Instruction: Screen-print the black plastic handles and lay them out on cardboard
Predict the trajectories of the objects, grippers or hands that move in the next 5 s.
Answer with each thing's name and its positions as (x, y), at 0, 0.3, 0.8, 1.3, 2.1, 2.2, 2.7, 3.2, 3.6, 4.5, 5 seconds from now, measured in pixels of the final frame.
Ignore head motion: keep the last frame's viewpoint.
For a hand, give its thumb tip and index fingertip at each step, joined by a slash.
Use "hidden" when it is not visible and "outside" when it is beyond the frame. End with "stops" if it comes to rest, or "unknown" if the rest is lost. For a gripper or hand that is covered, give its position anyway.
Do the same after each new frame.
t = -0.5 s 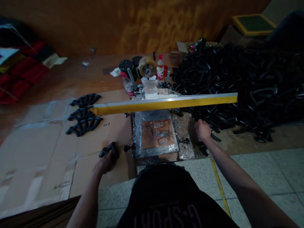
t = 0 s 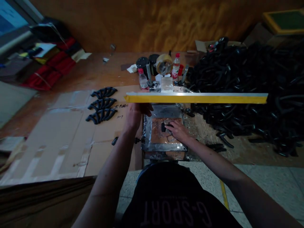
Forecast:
hinged aluminium printing screen: (183, 97) (175, 125) (172, 126) (172, 126) (183, 97) (183, 97) (183, 97) (183, 97) (179, 116) (171, 126) (171, 125)
small ink squeegee: (167, 84) (167, 84) (167, 128) (168, 121) (171, 86) (171, 86) (171, 86) (171, 86) (171, 86) (168, 126) (164, 108)
black plastic handle: (166, 127) hidden hidden hidden (164, 124) (153, 134) (142, 136) (128, 140) (114, 143) stops
black plastic handle: hidden hidden hidden hidden hidden (215, 143) (209, 142) (172, 125) hidden hidden hidden
left hand: (136, 96)/(148, 98) (147, 127)/(149, 124) (152, 133)/(149, 128) (152, 133)/(149, 126) (157, 123)/(162, 126) (152, 134)/(158, 136) unknown
right hand: (170, 129)/(165, 128) (193, 112)/(189, 110) (172, 128)/(169, 129) (167, 124)/(164, 121) (168, 128)/(169, 127) (165, 138)/(161, 136) (213, 149)/(208, 141) (174, 127)/(170, 124) (180, 126)/(181, 128) (174, 131)/(170, 132) (169, 111)/(165, 102)

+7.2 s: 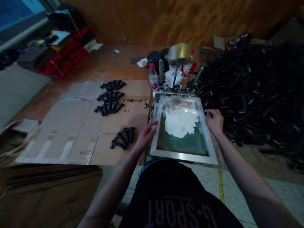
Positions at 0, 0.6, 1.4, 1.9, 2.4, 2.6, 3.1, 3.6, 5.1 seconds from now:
hinged aluminium printing screen: (182, 127) (178, 126) (194, 109) (199, 100) (199, 100) (199, 100) (199, 100) (182, 127) (200, 104)
small ink squeegee: (175, 104) (176, 128) (179, 84) stops
black plastic handle: hidden hidden (175, 128) (157, 135) (136, 141) (130, 143) (115, 147) stops
left hand: (155, 125)/(157, 122) (158, 131)/(157, 126) (144, 99)/(157, 101) (162, 134)/(166, 137) unknown

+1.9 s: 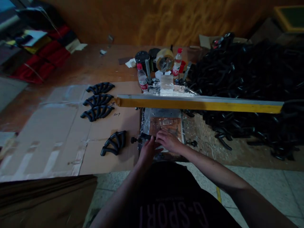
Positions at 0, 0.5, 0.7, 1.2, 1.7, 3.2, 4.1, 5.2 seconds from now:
hinged aluminium printing screen: (185, 101) (185, 101) (185, 101) (185, 101) (172, 128) (188, 104) (175, 87) (175, 87)
black plastic handle: (123, 137) (123, 137) (123, 137) (123, 137) (123, 137) hidden (117, 136) (107, 137)
black plastic handle: (118, 139) (118, 139) (118, 139) (118, 139) (118, 139) (118, 139) (118, 139) (114, 133)
black plastic handle: (113, 142) (113, 142) (113, 142) (113, 142) (113, 142) (113, 142) (113, 142) (107, 134)
black plastic handle: (109, 150) (109, 150) (109, 150) (109, 150) (109, 150) (109, 150) (109, 150) (98, 136)
black plastic handle: (148, 137) (127, 146) (121, 148) (106, 154) (106, 154) (106, 154) (106, 154) (91, 139)
black plastic handle: hidden hidden hidden (160, 130) hidden (162, 129) (96, 167) (82, 143)

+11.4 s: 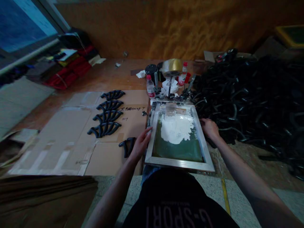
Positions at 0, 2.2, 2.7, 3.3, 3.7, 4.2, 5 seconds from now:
hinged aluminium printing screen: (178, 133) (188, 106) (188, 106) (175, 134) (174, 133) (175, 134) (187, 107)
small ink squeegee: (171, 110) (171, 110) (171, 110) (171, 110) (169, 130) (172, 137) (173, 93)
black plastic handle: hidden (203, 130) (170, 132) hidden hidden hidden (171, 133)
right hand: (199, 121)/(196, 119) (204, 130)/(208, 127) (173, 137)/(167, 133) (198, 121)/(197, 117) (171, 132)/(169, 132) (172, 139)/(169, 138) (174, 135)/(176, 133)

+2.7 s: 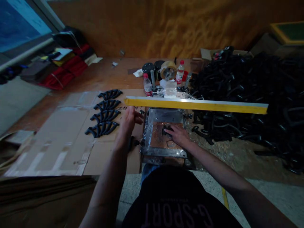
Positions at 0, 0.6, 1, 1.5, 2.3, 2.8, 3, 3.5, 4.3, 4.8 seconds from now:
hinged aluminium printing screen: (185, 103) (172, 131) (172, 131) (172, 132) (184, 104) (184, 104) (184, 104) (184, 111) (173, 131) (173, 132)
small ink squeegee: (170, 89) (170, 89) (166, 127) (169, 134) (170, 90) (170, 90) (170, 90) (170, 90) (169, 133) (167, 112)
black plastic handle: (167, 130) hidden hidden hidden (168, 131) (131, 146) (114, 153) stops
black plastic handle: hidden hidden hidden hidden hidden (197, 132) (194, 125) (168, 131) hidden hidden
left hand: (132, 107)/(140, 109) (150, 136)/(148, 130) (152, 138)/(151, 132) (152, 137)/(151, 133) (155, 119)/(160, 121) unknown
right hand: (171, 134)/(165, 131) (195, 119)/(194, 115) (169, 130)/(167, 130) (170, 136)/(166, 136) (172, 133)/(174, 131) (198, 136)/(197, 135) (192, 128)/(192, 124) (176, 131)/(173, 129) (173, 136)/(170, 139) (168, 117)/(165, 109)

